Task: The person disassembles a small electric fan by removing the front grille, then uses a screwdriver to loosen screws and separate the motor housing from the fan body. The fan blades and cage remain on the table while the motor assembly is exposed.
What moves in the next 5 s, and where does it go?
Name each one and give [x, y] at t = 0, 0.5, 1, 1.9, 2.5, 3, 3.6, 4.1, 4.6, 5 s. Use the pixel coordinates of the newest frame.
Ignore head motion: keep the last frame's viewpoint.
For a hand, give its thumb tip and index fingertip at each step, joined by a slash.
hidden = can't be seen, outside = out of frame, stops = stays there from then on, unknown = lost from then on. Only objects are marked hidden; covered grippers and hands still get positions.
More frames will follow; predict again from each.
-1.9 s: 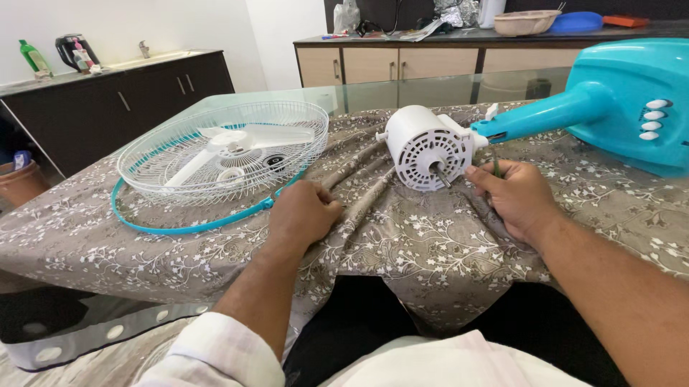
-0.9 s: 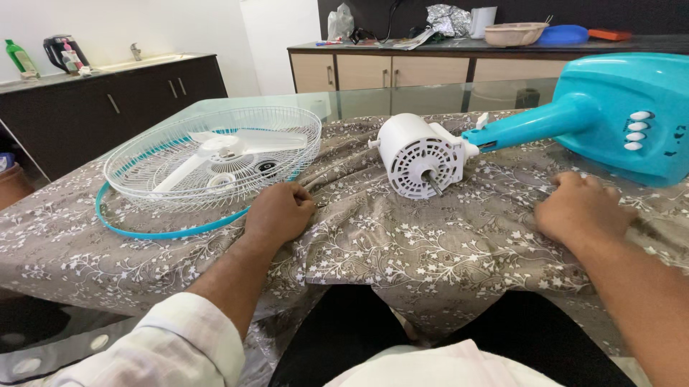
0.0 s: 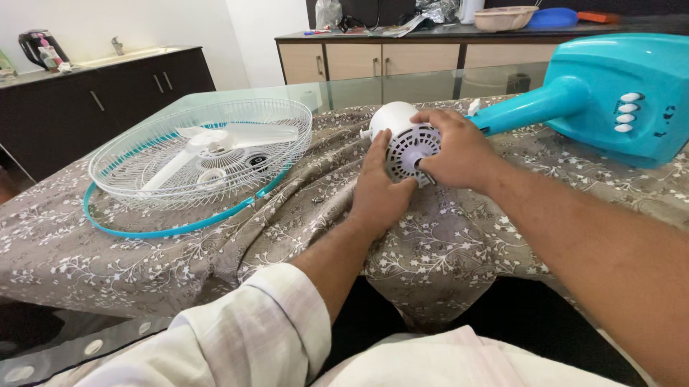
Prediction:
round white slotted motor cover: [417, 155] [416, 153] [418, 155] [424, 158] [426, 157] [422, 153] [431, 166] [427, 167] [433, 166] [440, 175]
left hand: [411, 181]/[383, 131] [413, 185]/[384, 130] [416, 188]/[385, 129] [416, 188]/[387, 133] [414, 183]/[382, 149] [411, 185]/[383, 140] [415, 184]/[402, 171] [412, 178]/[407, 146] [414, 177]/[397, 140] [410, 174]/[393, 146]
right hand: [426, 163]/[419, 122] [427, 155]/[411, 127] [433, 148]/[425, 107] [451, 164]/[460, 139] [459, 148]/[445, 154] [458, 141]/[441, 154] [468, 129]/[442, 154] [458, 126]/[442, 144] [463, 137]/[450, 152] [468, 140]/[445, 144]

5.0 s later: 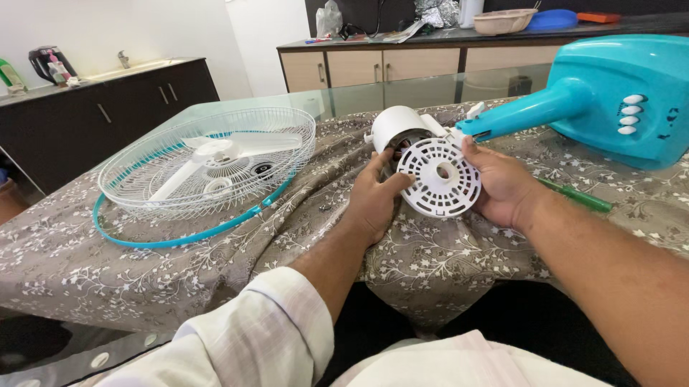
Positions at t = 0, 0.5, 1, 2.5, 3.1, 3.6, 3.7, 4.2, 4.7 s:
green-handled screwdriver: [573, 192] [573, 192] [573, 192] [573, 192] [623, 158] [662, 132] outside hidden hidden
round white slotted motor cover: [439, 177] [448, 177] [424, 174] [237, 174] stops
turquoise fan body with white motor: [545, 106] [545, 106] [545, 106] [545, 106] [548, 104] [543, 104] [544, 103] [551, 103] [557, 120]
left hand: [410, 176]/[393, 149] [420, 173]/[403, 170] [399, 165]/[398, 162] [278, 153]/[274, 148] [426, 166]/[422, 181] [435, 170]/[440, 174] [423, 157]/[433, 172] [415, 148]/[424, 154] [405, 164]/[416, 172]
right hand: [467, 141]/[444, 146] [498, 148]/[469, 150] [498, 139]/[469, 161] [481, 151]/[462, 175] [542, 162]/[558, 155] [644, 141]/[673, 140] [652, 128]/outside [680, 88]/outside outside

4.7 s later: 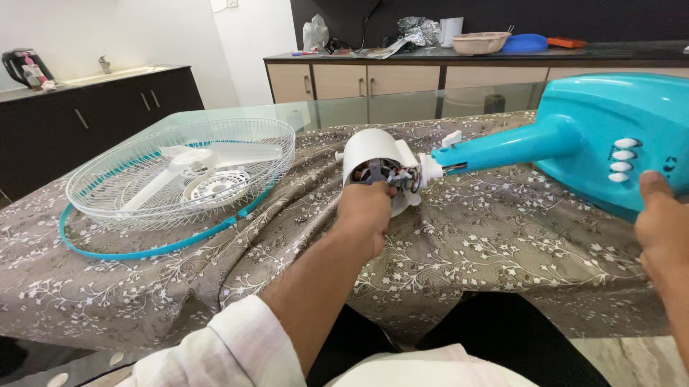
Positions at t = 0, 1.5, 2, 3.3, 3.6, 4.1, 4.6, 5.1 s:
green-handled screwdriver: hidden [307, 181] [313, 217] stops
left hand: [386, 183]/[396, 191] [313, 190]/[302, 188] [374, 181]/[331, 155] [378, 198]/[339, 169] stops
right hand: [649, 176]/[654, 177] [435, 166]/[451, 164] [435, 155]/[466, 143] [462, 161]/[450, 153] [456, 159]/[453, 136] [467, 158]/[455, 153] [454, 156]/[446, 146] [462, 154]/[458, 154]

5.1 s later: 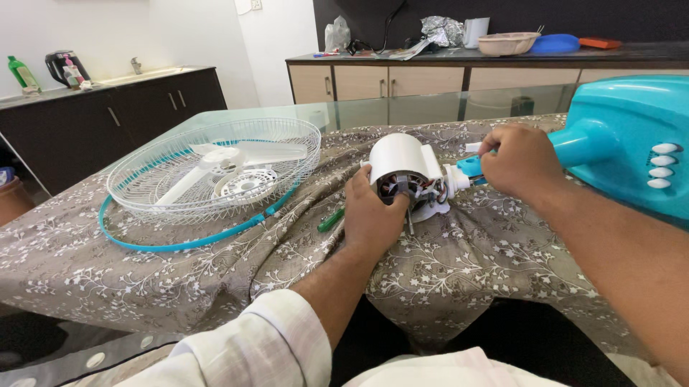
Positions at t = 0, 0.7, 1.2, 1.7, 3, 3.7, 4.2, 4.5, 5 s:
green-handled screwdriver: [338, 215] [338, 215] [338, 215] [338, 215] [338, 215] [338, 215] [338, 215] [338, 215] [324, 214]
small white wing knob: [476, 147] [479, 146] [476, 147] [480, 146] [500, 128] [438, 213] [321, 191] [304, 207] [306, 205]
left hand: [402, 196]/[363, 166] [403, 194]/[363, 165] [401, 197]/[362, 167] [403, 195]/[363, 165] [403, 195]/[363, 161] [445, 224]/[437, 205] [316, 196]/[315, 194] [298, 211]/[296, 207] [314, 215]/[304, 217]
right hand: [491, 154]/[486, 154] [484, 150]/[481, 142] [466, 161]/[473, 140] [477, 150]/[469, 141] [487, 134]/[500, 124] [449, 205]/[448, 208] stops

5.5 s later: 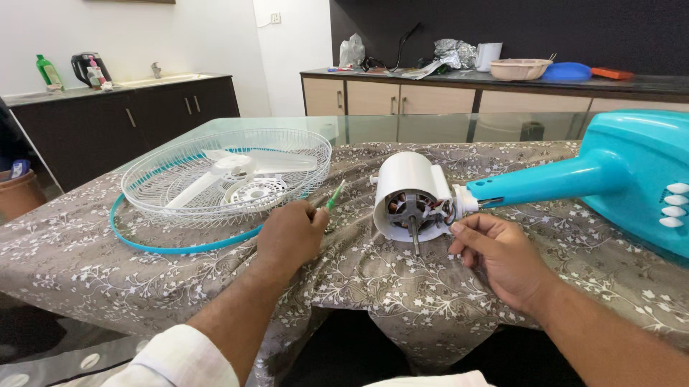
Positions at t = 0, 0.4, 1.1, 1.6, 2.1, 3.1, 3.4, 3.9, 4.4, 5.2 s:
green-handled screwdriver: [332, 201] [403, 193] [515, 209] [522, 209] [539, 199] [505, 140] [503, 138] [500, 143] [506, 144] [492, 142]
turquoise fan body with white motor: [572, 177] [572, 177] [576, 173] [581, 171] [586, 170] [588, 168] [590, 166] [589, 168] [589, 171] [585, 167]
left hand: [326, 211]/[318, 221] [393, 205]/[390, 222] [481, 193]/[462, 155] [480, 214]/[462, 191] [479, 219]/[464, 185] [481, 222]/[465, 178] [479, 220]/[463, 182] stops
right hand: [459, 231]/[455, 233] [459, 237]/[478, 206] [495, 204]/[490, 204] [514, 201]/[497, 219] [530, 187]/[526, 195] [481, 154]/[509, 111] [485, 140]/[507, 110] [496, 141]/[498, 115] [481, 145]/[512, 117] [480, 141]/[488, 116]

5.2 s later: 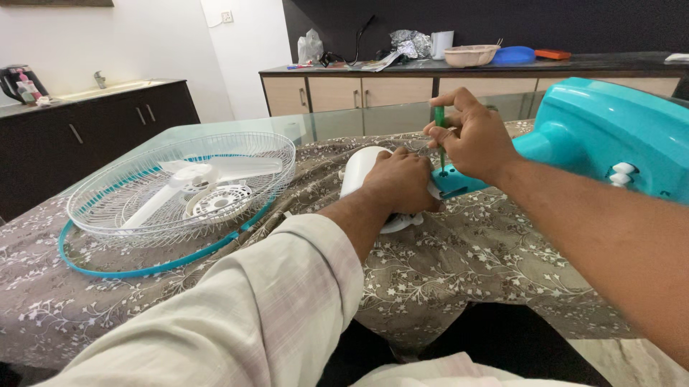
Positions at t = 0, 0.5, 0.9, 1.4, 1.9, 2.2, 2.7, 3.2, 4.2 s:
green-handled screwdriver: [440, 132] [451, 131] [453, 133] [452, 136] [446, 138] [451, 138] [448, 139] [444, 141] [455, 141]
right hand: [431, 132]/[436, 106] [443, 127]/[454, 108] [436, 135]/[457, 109] [447, 122]/[447, 106] [438, 116]/[435, 106] [450, 122]/[450, 109] [444, 128]/[440, 107] [441, 129]/[437, 112] [450, 132]/[450, 115]

